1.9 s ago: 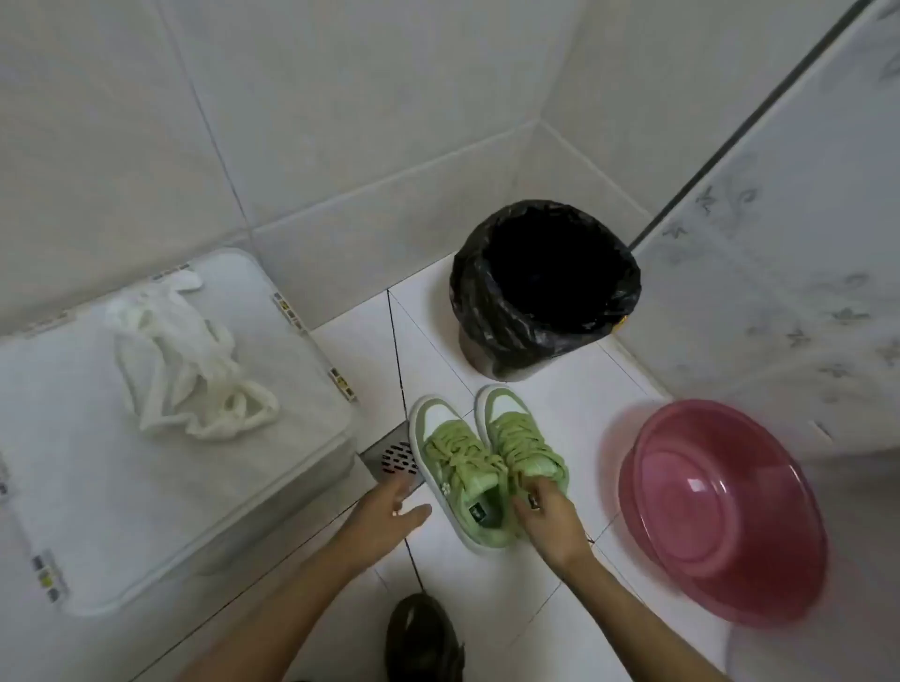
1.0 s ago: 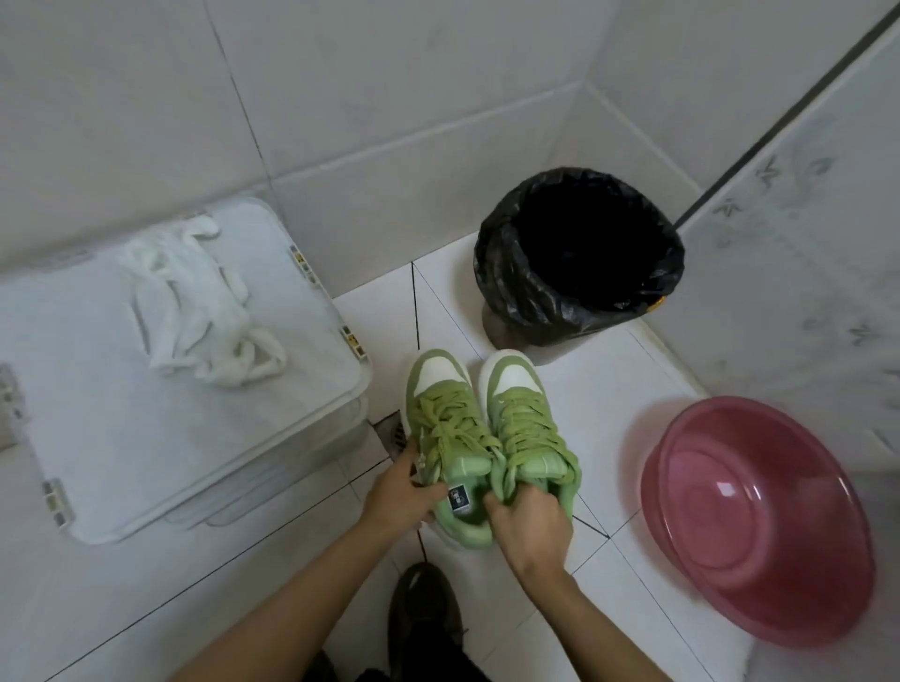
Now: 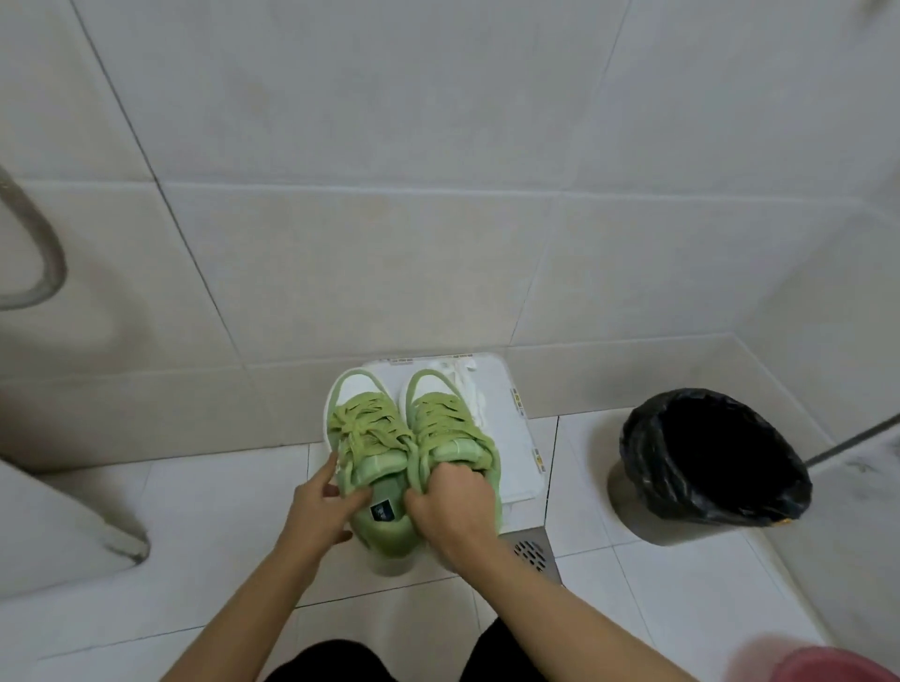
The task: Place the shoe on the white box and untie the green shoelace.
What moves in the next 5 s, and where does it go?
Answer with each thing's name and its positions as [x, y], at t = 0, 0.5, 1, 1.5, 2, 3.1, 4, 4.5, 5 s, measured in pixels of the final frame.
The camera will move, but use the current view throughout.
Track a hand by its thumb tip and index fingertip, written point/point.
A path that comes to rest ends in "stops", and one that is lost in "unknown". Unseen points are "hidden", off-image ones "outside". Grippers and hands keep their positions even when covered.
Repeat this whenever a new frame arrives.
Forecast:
green and white sneaker: [373, 457] [324, 462] [346, 496] [313, 484] [315, 470] [407, 473] [403, 473] stops
green and white sneaker: [450, 439] [398, 438] [415, 457] [415, 457] [403, 457] [490, 468] stops
bundle of white laces: [465, 382] [465, 382] [466, 392] [478, 368] [484, 378] stops
green shoelace: [368, 425] [368, 425] [368, 425] [368, 425] [368, 425] [401, 417] [401, 411] [380, 411] [370, 402]
left hand: [373, 487]/[351, 445] [328, 484]/[308, 454] [323, 498]/[321, 457] [265, 493]/[282, 451] [272, 486]/[275, 443] [387, 416]/[384, 411] [399, 414]/[391, 424] [306, 396]/[304, 413] [306, 377]/[309, 394]
right hand: [414, 489]/[433, 504] [360, 470]/[384, 491] [463, 441]/[469, 409] [490, 378]/[488, 367] [434, 466]/[436, 458] [406, 403]/[411, 406] [400, 429]/[401, 404] [415, 415]/[409, 409] [368, 425]/[395, 435]

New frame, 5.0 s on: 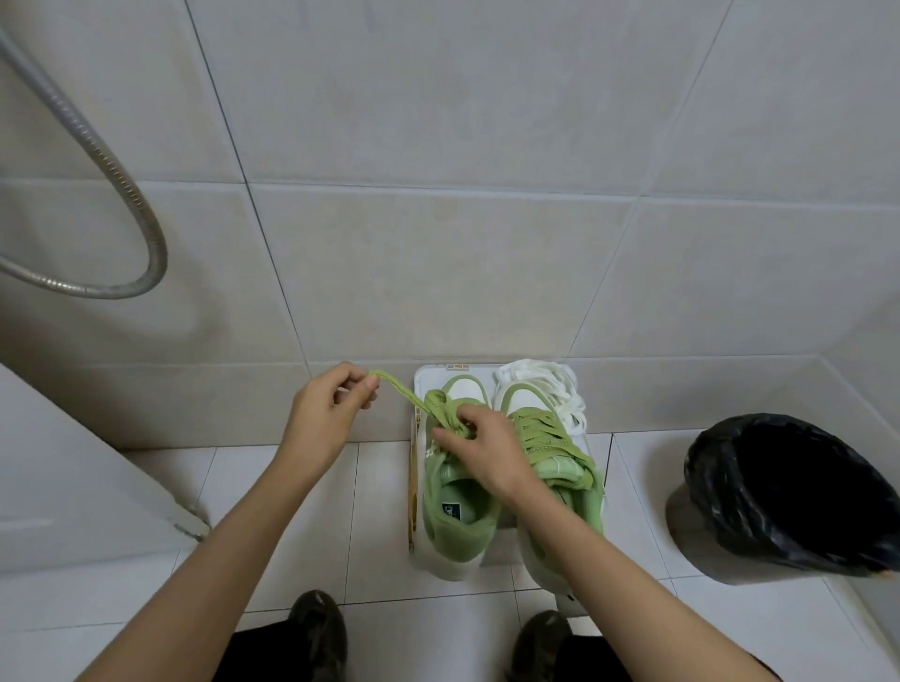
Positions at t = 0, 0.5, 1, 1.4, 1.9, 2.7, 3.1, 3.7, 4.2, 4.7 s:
green shoelace: [433, 405] [446, 424] [447, 414] [469, 452] [471, 448] [482, 430] [477, 429] [477, 461] [471, 435] [466, 433]
left hand: [373, 376]/[375, 393] [373, 360]/[383, 371] [412, 375]/[419, 372] [444, 442]/[453, 432] [456, 472]/[460, 460] [450, 421]/[449, 414] [445, 405]/[437, 415] [422, 487]/[447, 482] [460, 456]/[446, 449] [441, 436]/[439, 446]
right hand: [430, 428]/[457, 441] [473, 476]/[460, 470] [457, 416]/[457, 424] [537, 532]/[509, 517] [483, 468]/[485, 459] [523, 415]/[527, 431] [499, 413]/[498, 425] [547, 485]/[507, 483] [497, 444]/[507, 453] [499, 430]/[504, 433]

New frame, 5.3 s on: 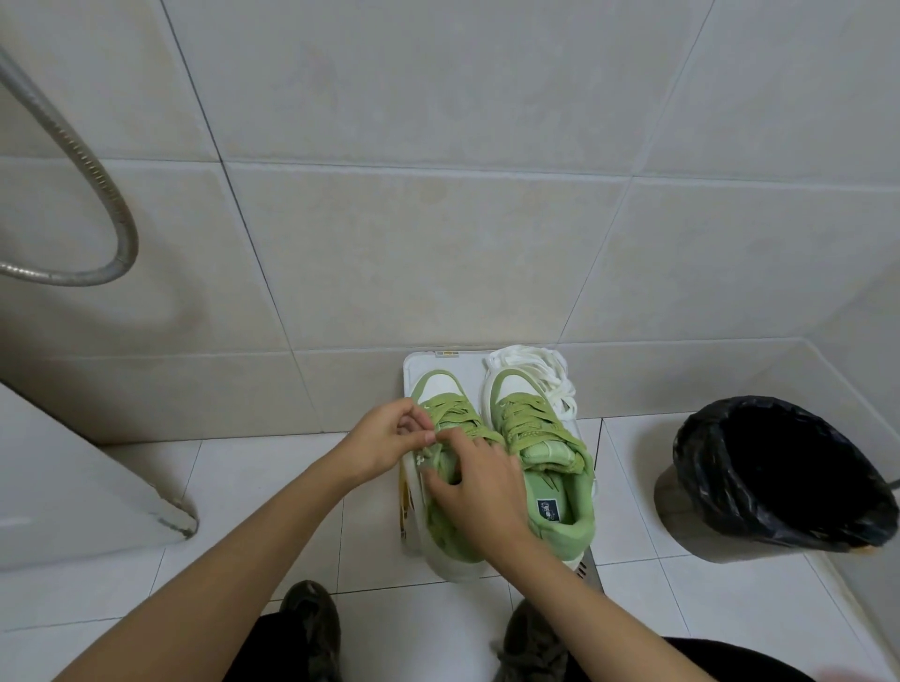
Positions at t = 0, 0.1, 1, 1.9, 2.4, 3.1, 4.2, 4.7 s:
green and white sneaker: [447, 464] [445, 465] [457, 483] [458, 483] [458, 477] [450, 474] [449, 467] [447, 464]
left hand: [434, 436]/[431, 430] [433, 432]/[430, 426] [448, 463]/[437, 445] [454, 474]/[434, 450] [454, 462]/[436, 433] [445, 460]/[423, 431] [439, 488]/[424, 437] [434, 456]/[427, 436]
right hand: [425, 454]/[434, 431] [426, 450]/[434, 429] [433, 454]/[431, 454] [434, 465]/[421, 458] [448, 395]/[453, 404] [432, 424]/[443, 428] [450, 414]/[448, 411] [439, 434]/[425, 421]

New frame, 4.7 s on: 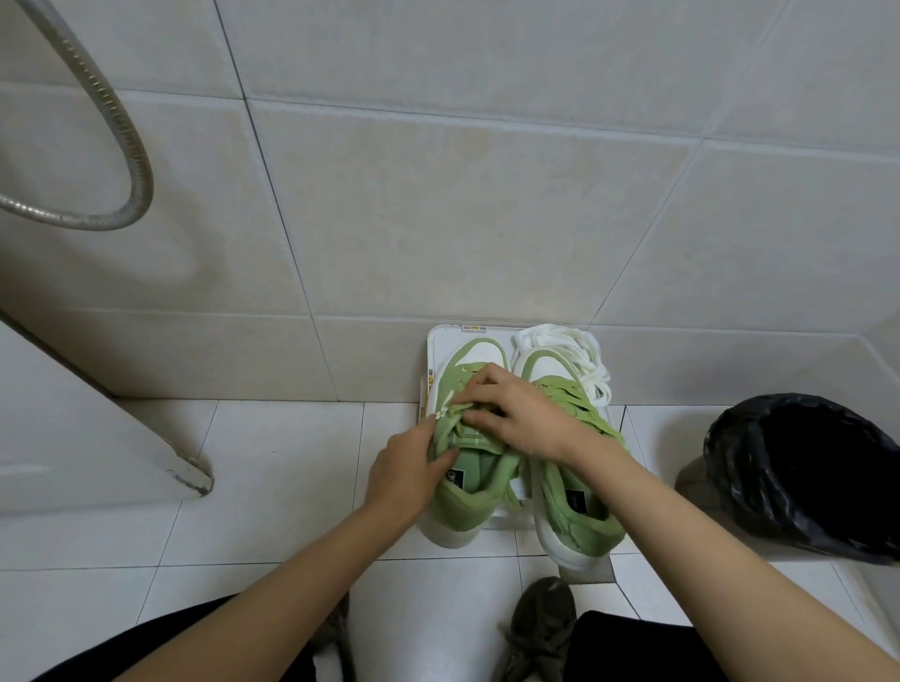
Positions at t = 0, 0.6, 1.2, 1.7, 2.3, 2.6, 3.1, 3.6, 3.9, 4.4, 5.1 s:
green and white sneaker: [471, 444] [453, 389] [470, 414] [480, 415] [482, 410] [492, 484] [474, 473] [454, 440] [456, 435] [457, 447] [502, 490]
green shoelace: [467, 394] [477, 356] [493, 394] [507, 387] [506, 362] [526, 432] [513, 478] [479, 415] [479, 408] [486, 420] [549, 467]
left hand: [458, 435]/[450, 414] [419, 392]/[420, 358] [427, 415]/[434, 377] [417, 416]/[428, 383] [408, 420]/[408, 373] [465, 490]/[421, 410] [383, 511]/[418, 458] [386, 471]/[409, 451] [390, 446]/[396, 398] [416, 429]/[407, 386] [436, 514]/[437, 427]
right hand: [465, 412]/[450, 398] [483, 335]/[466, 349] [484, 349]/[498, 364] [560, 342]/[562, 319] [528, 380]/[544, 348] [563, 473]/[573, 437] [614, 539]/[623, 559] [591, 464]/[565, 451] [523, 480]/[509, 449] [501, 476]/[535, 493] [634, 533]/[665, 566]

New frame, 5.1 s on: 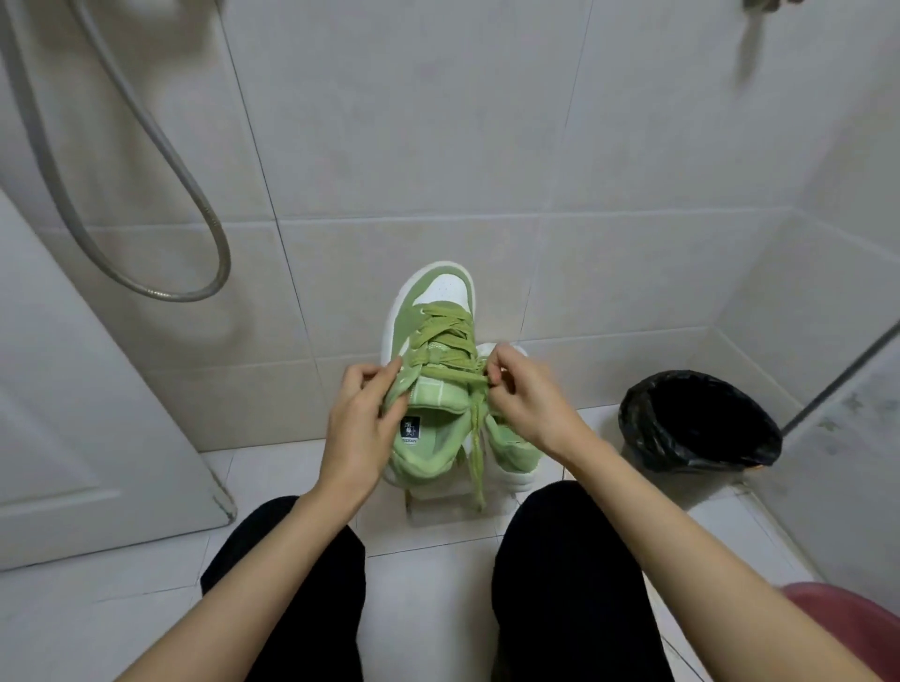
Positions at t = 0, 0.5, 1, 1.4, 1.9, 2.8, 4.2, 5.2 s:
green and white sneaker: [433, 377] [441, 457] [429, 479] [440, 487] [449, 487] [446, 493] [441, 492] [438, 492]
green shoelace: [450, 357] [455, 410] [443, 449] [453, 448] [463, 452] [463, 459] [484, 468] [495, 448]
left hand: [403, 389]/[400, 352] [398, 448]/[409, 415] [402, 506]/[393, 433] [402, 520]/[406, 446] [494, 531]/[437, 510] [462, 511]/[456, 525] [469, 504]/[433, 446] [490, 496]/[428, 438]
right hand: [498, 390]/[497, 381] [501, 424]/[499, 430] [487, 464]/[479, 477] [521, 453]/[495, 447] [502, 453]/[501, 462] [503, 460]/[501, 468] [534, 475]/[543, 486] [548, 459]/[549, 446]

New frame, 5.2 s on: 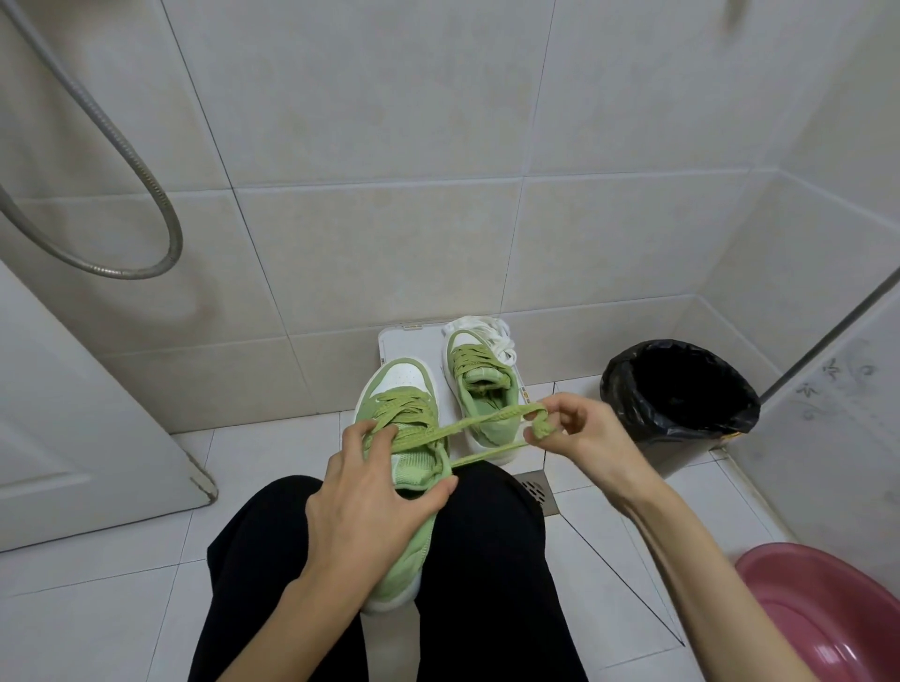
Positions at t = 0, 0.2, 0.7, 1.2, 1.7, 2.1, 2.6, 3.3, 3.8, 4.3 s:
green shoelace: [461, 425] [441, 408] [439, 413] [484, 410] [384, 420] [380, 423] [380, 421] [374, 419] [346, 425] [335, 410]
left hand: [454, 474]/[394, 416] [456, 476]/[395, 418] [455, 482]/[390, 416] [448, 470]/[386, 423] [349, 430]/[354, 418] [368, 444]/[366, 443] [359, 420]/[357, 426] [345, 416]/[346, 436] [327, 423]/[325, 414] [296, 383]/[294, 383]
right hand: [516, 435]/[516, 421] [456, 446]/[459, 438] [434, 462]/[440, 467] [606, 422]/[608, 426] [403, 414]/[381, 408] [374, 430]/[369, 412] [372, 443]/[374, 408] [376, 450]/[374, 416] [358, 429]/[363, 406] [356, 404]/[359, 413]

